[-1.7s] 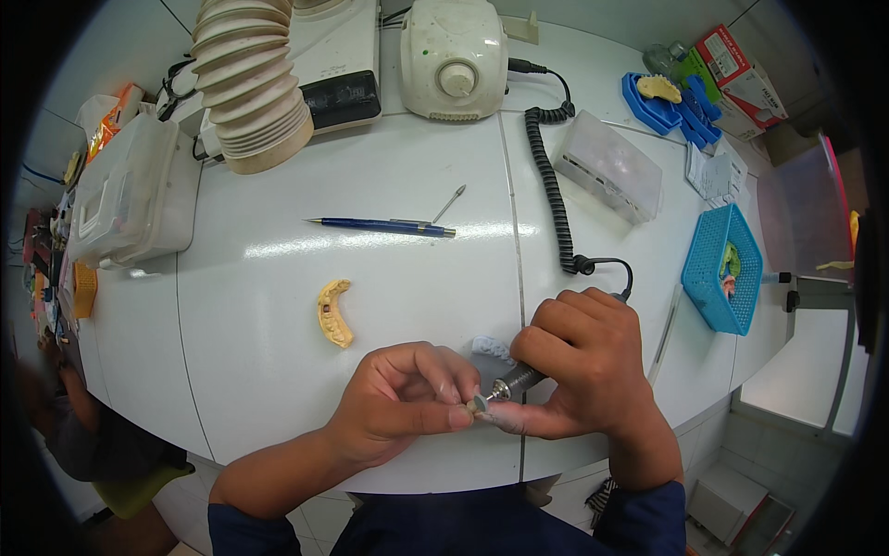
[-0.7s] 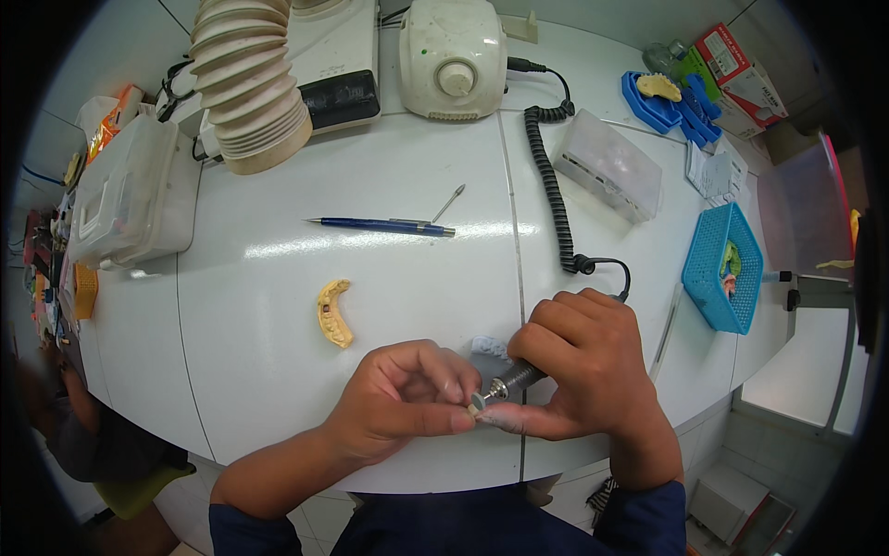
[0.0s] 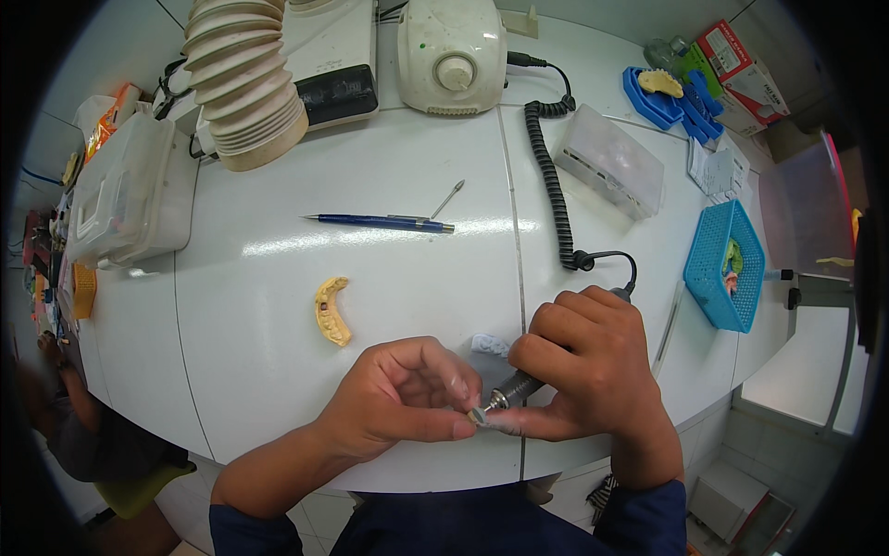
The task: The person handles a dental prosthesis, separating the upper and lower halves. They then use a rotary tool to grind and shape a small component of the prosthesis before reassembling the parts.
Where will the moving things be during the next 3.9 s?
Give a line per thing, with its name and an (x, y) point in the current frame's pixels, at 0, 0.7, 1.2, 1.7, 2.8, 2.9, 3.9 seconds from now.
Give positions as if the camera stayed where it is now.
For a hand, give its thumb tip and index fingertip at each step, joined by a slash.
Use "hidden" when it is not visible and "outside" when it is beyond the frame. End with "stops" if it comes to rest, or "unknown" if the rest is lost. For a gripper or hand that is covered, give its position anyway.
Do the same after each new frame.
dark grey rotary handpiece: (522, 386) (521, 385) (520, 386) hidden (520, 387) (520, 387) (539, 397)

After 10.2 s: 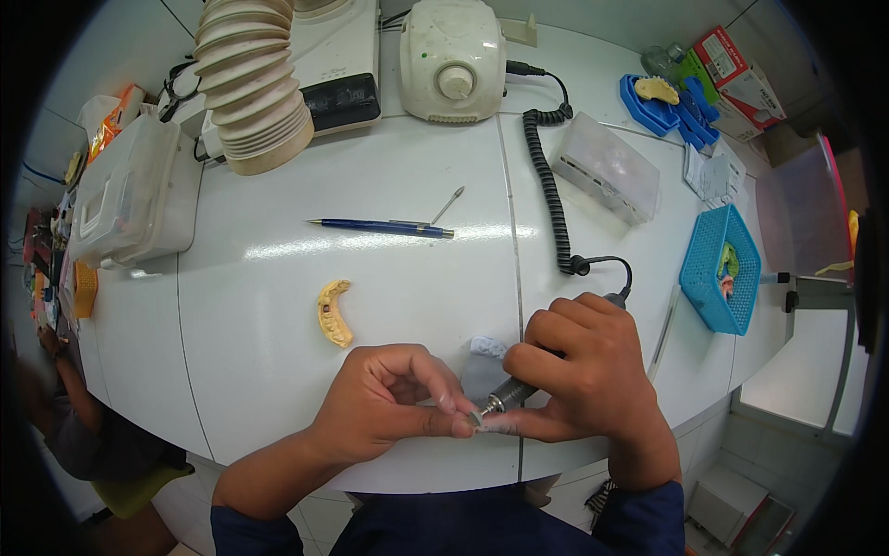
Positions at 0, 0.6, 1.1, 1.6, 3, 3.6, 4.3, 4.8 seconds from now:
dark grey rotary handpiece: (517, 391) (517, 385) (516, 387) (515, 388) (517, 374) (532, 421) (578, 366) (539, 312)
small tooth crown: (472, 420) (473, 418) (473, 415) (472, 415) (470, 412) (473, 400) (610, 395) (752, 364)
left hand: (468, 433)/(435, 406) (468, 429)/(436, 402) (467, 425)/(434, 399) (467, 419)/(432, 399) (457, 415)/(433, 395) (460, 402)/(440, 373) (518, 380)/(529, 315) (541, 314)/(556, 281)
right hand: (486, 420)/(524, 368) (483, 417)/(525, 366) (486, 414)/(525, 368) (486, 414)/(526, 368) (480, 413)/(526, 358) (499, 402)/(495, 385) (509, 375)/(527, 344) (749, 380)/(748, 351)

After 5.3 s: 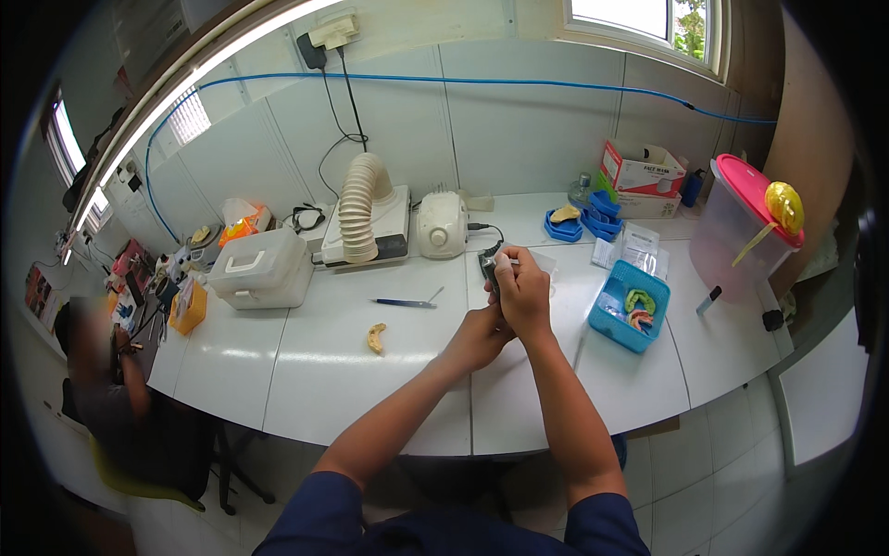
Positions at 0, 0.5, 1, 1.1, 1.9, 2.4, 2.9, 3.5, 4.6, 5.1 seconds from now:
dark grey rotary handpiece: (490, 275) (505, 316) (504, 324) stops
small tooth crown: (500, 256) (471, 284) (443, 310) (437, 322) (432, 344) (429, 342) (427, 341) (420, 342) hidden hidden
yellow dental arch model: (375, 338) (377, 337) (408, 312) (417, 322) (424, 355) (420, 349) (418, 347) (416, 346) (416, 346) (418, 361)
left hand: (517, 332)/(517, 315) (385, 348)/(369, 325) (404, 329)/(409, 311) (412, 338)/(418, 317) (421, 371)/(430, 339) (421, 360)/(427, 337) (418, 357)/(426, 341) (408, 344)/(423, 347) (410, 356)/(421, 344) (405, 353)/(411, 357)
right hand: (497, 256)/(494, 260) (471, 307)/(478, 303) (450, 314)/(450, 307) (444, 324)/(444, 317) (449, 355)/(440, 345) (445, 354)/(437, 340) (445, 355)/(434, 338) (425, 364)/(426, 339) (446, 358)/(424, 334) (450, 360)/(422, 339)

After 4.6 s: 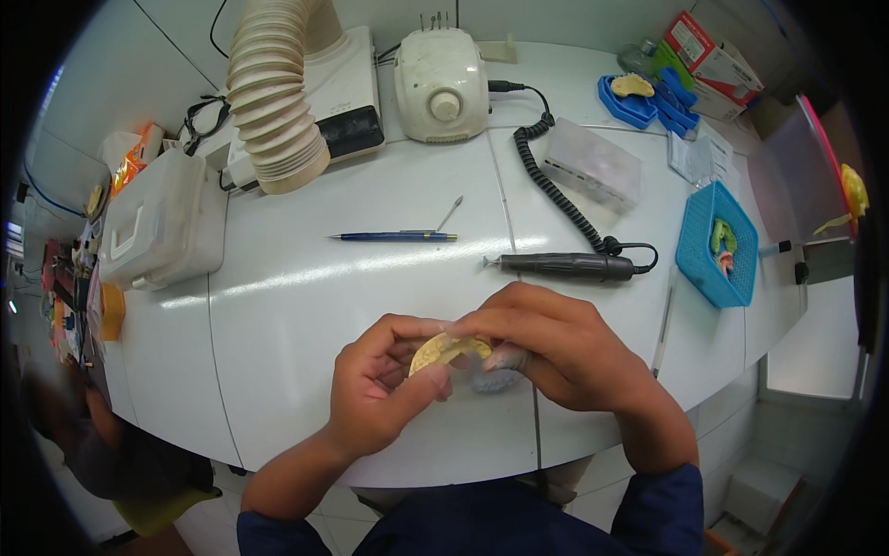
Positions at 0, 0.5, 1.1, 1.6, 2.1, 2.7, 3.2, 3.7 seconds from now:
yellow dental arch model: (444, 349) (455, 383) (447, 377) (420, 328) (441, 340) (445, 346) (444, 344) (447, 358)
blue-grey dental cast: (495, 375) (495, 375) (495, 375) (494, 367) (508, 344) (473, 337) (468, 332) (467, 342)
left hand: (433, 364)/(443, 328) (428, 373)/(435, 365) (424, 365)/(431, 342) (410, 333)/(413, 305) (440, 349)/(428, 328) (450, 375)/(430, 345) (456, 379)/(429, 346) (457, 397)/(423, 360)
right hand: (499, 356)/(459, 329) (505, 359)/(458, 342) (514, 332)/(481, 309) (503, 389)/(480, 326) (508, 384)/(484, 280) (480, 382)/(454, 282) (479, 378)/(450, 276) (484, 400)/(442, 281)

